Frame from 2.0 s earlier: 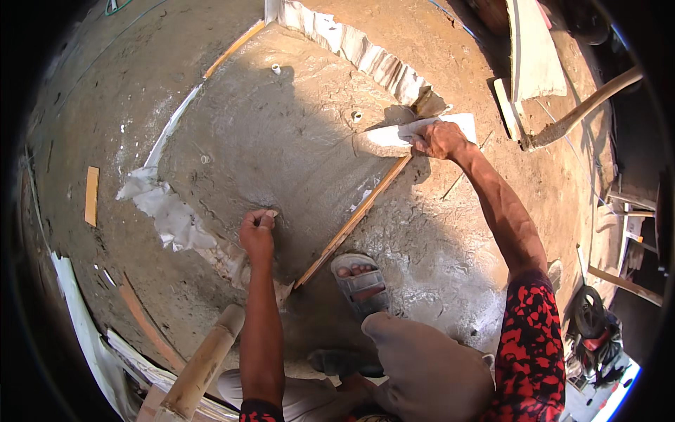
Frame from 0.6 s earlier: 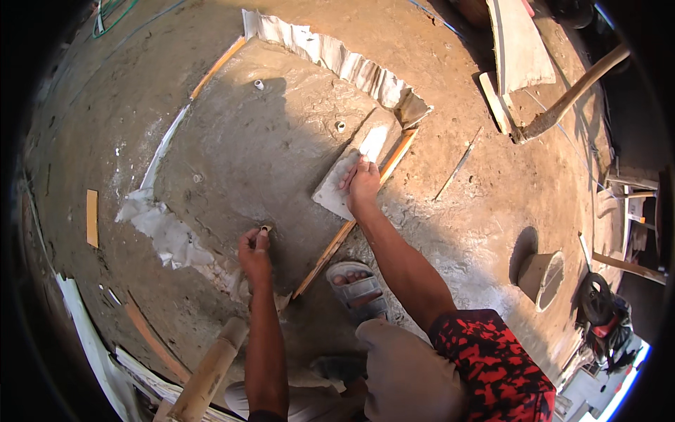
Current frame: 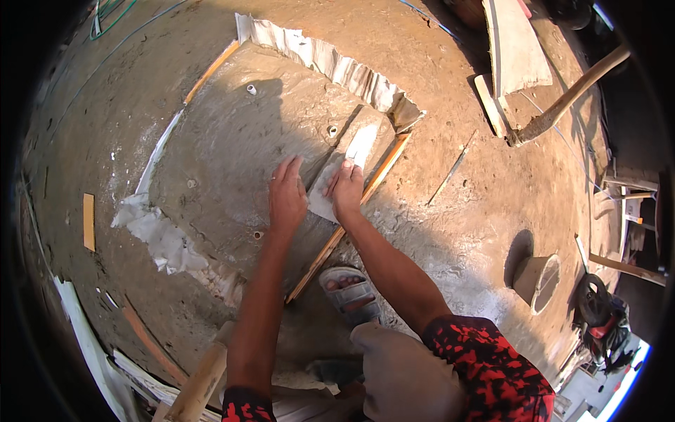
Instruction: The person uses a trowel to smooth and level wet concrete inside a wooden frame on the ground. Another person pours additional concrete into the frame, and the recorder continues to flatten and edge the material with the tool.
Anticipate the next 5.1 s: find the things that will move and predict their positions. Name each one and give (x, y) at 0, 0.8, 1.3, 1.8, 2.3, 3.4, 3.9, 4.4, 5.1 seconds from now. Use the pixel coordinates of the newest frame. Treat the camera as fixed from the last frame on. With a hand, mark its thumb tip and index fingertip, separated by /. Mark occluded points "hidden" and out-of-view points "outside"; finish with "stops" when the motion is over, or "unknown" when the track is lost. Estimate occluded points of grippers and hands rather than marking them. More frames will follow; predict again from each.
rectangular concrete trowel: (347, 164) (352, 166) (348, 168) (362, 125) (333, 119) (335, 107) (318, 104) (333, 100) (264, 150)
left hand: (296, 179)/(299, 157) (320, 162)/(329, 140) (324, 166)/(332, 137) (320, 165)/(330, 135) (325, 164)/(333, 147) (328, 163)/(335, 146) (333, 162)/(336, 146) (333, 220)/(337, 194) (270, 295)/(266, 283)
right hand: (347, 161)/(339, 168) (346, 164)/(340, 171) (347, 162)/(340, 171) (362, 132)/(367, 136) (332, 112)/(338, 113) (337, 95)/(341, 104) (321, 96)/(327, 102) (339, 86)/(343, 102) (262, 145)/(274, 152)

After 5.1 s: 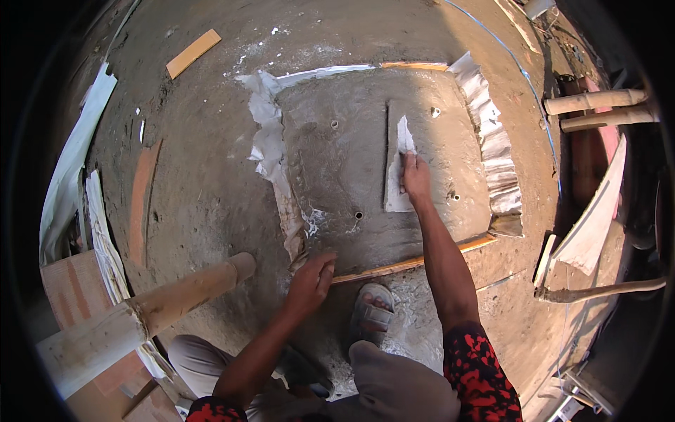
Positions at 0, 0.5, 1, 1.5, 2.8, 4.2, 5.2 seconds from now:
rectangular concrete trowel: (401, 158) (390, 170) (364, 185) (349, 183) (361, 186) (378, 236) (374, 246)
left hand: (330, 269)/(333, 257) (290, 272)/(280, 255) (314, 265)/(288, 249) (303, 262)/(289, 251) stops
right hand: (406, 155)/(405, 166) (396, 169)/(400, 178) (368, 190)/(386, 183) (354, 184)/(367, 177) (361, 179)/(374, 176) (393, 243)/(402, 237) (382, 247)/(393, 242)

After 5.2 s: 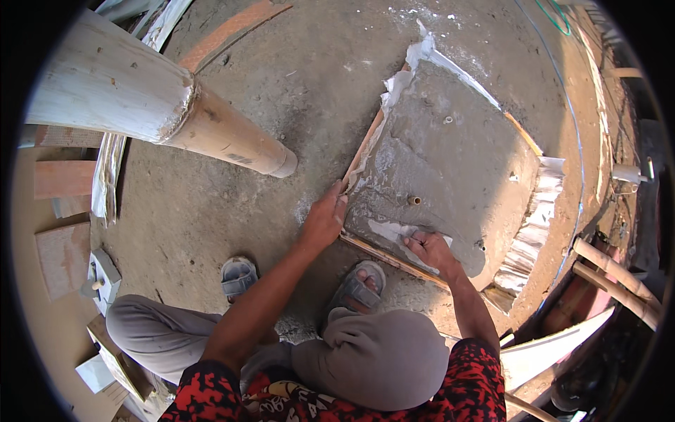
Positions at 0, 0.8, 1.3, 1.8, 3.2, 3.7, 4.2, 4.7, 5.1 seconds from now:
rectangular concrete trowel: (401, 234) (416, 239) (438, 244) (436, 175) (440, 193) (465, 179) (477, 159) (477, 157) (458, 144)
left hand: (344, 198)/(338, 182) (342, 199)/(338, 185) (345, 196)/(341, 176) (413, 229)/(419, 204) (426, 129)/(448, 118) (424, 132)/(443, 123) (426, 137)/(444, 126) stops
right hand: (408, 240)/(416, 243) (426, 253)/(432, 254) (453, 258)/(458, 265) (443, 181)/(450, 184) (440, 203)/(446, 206) (464, 180)/(466, 190) (485, 151)/(481, 164) (490, 150)/(482, 162) (469, 132)/(465, 143)

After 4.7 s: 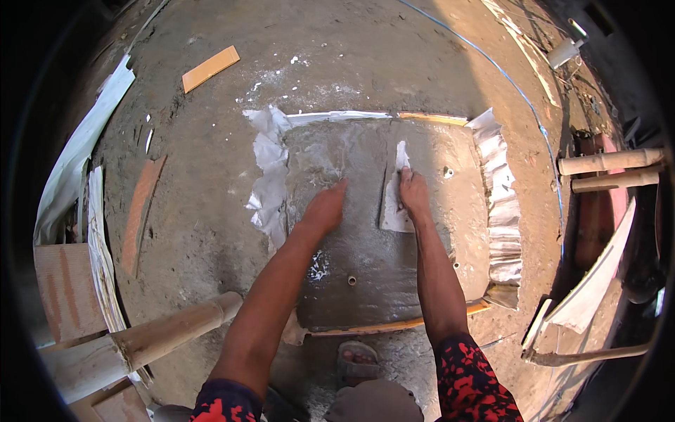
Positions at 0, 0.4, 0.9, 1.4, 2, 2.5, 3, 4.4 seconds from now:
rectangular concrete trowel: (400, 181) (372, 184) (414, 177) (373, 186) (382, 172) (348, 150) (365, 162) (351, 156)
right hand: (406, 166)/(410, 179) (373, 168)/(380, 176) (418, 169)/(423, 179) (375, 171)/(381, 179) (384, 164)/(391, 166) (343, 150)/(354, 148) (364, 151)/(372, 153) (351, 154)/(357, 151)

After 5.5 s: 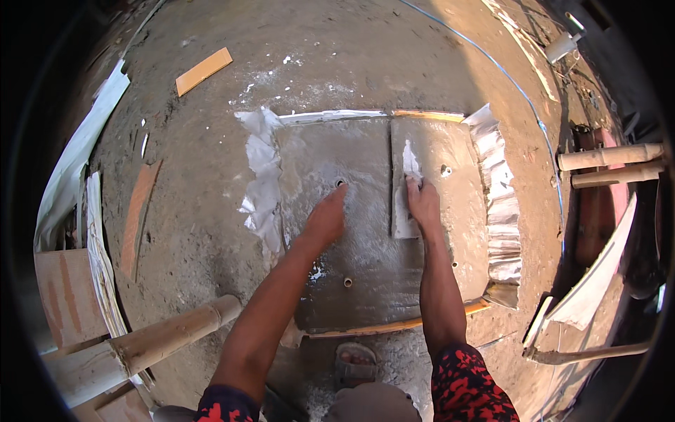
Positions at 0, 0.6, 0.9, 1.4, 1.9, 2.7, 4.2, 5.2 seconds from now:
rectangular concrete trowel: (408, 179) (397, 188) (366, 226) (349, 231) (346, 240) (379, 244) (399, 173) (405, 243)
left hand: (337, 212)/(342, 187) (280, 272)/(282, 246) (234, 322)/(235, 300) (248, 351)/(249, 329) (216, 376)/(216, 361) (245, 364)/(251, 350) (303, 330)/(302, 304) (306, 386)/(313, 366)
right hand: (407, 177)/(414, 184) (395, 184)/(404, 187) (376, 234)/(382, 230) (352, 232)/(362, 226) (352, 237)/(363, 238) (386, 246)/(397, 249) (404, 160)/(402, 168) (409, 245)/(409, 249)

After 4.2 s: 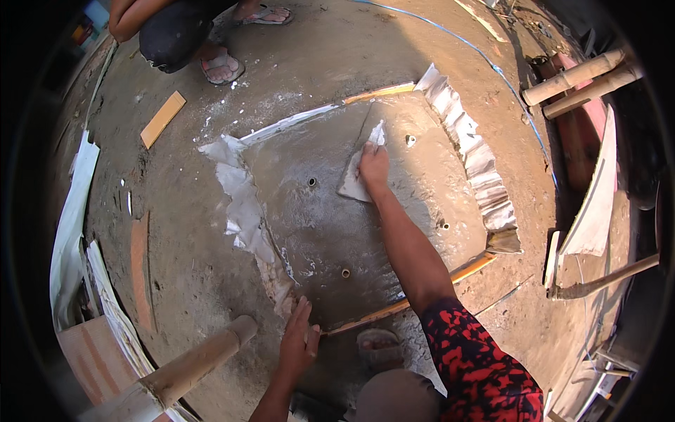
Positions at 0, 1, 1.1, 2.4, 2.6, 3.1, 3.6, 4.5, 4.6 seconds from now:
rectangular concrete trowel: (365, 156) (391, 220) (405, 223) outside outside (489, 194) (433, 151) (431, 143) (430, 142)
left hand: (315, 328)/(307, 304) (332, 380)/(333, 360) (337, 380)/(339, 359) (409, 327)/(409, 314) (395, 316)/(396, 306) (396, 274)/(395, 265) (406, 169)/(405, 142) (399, 179)/(399, 142) (400, 179)/(397, 142)
right hand: (365, 142)/(368, 151) (394, 220)/(397, 225) (402, 218)/(403, 225) outside outside (485, 204)/(488, 202) (425, 150)/(430, 149) (423, 140)/(424, 141) (419, 140)/(420, 140)

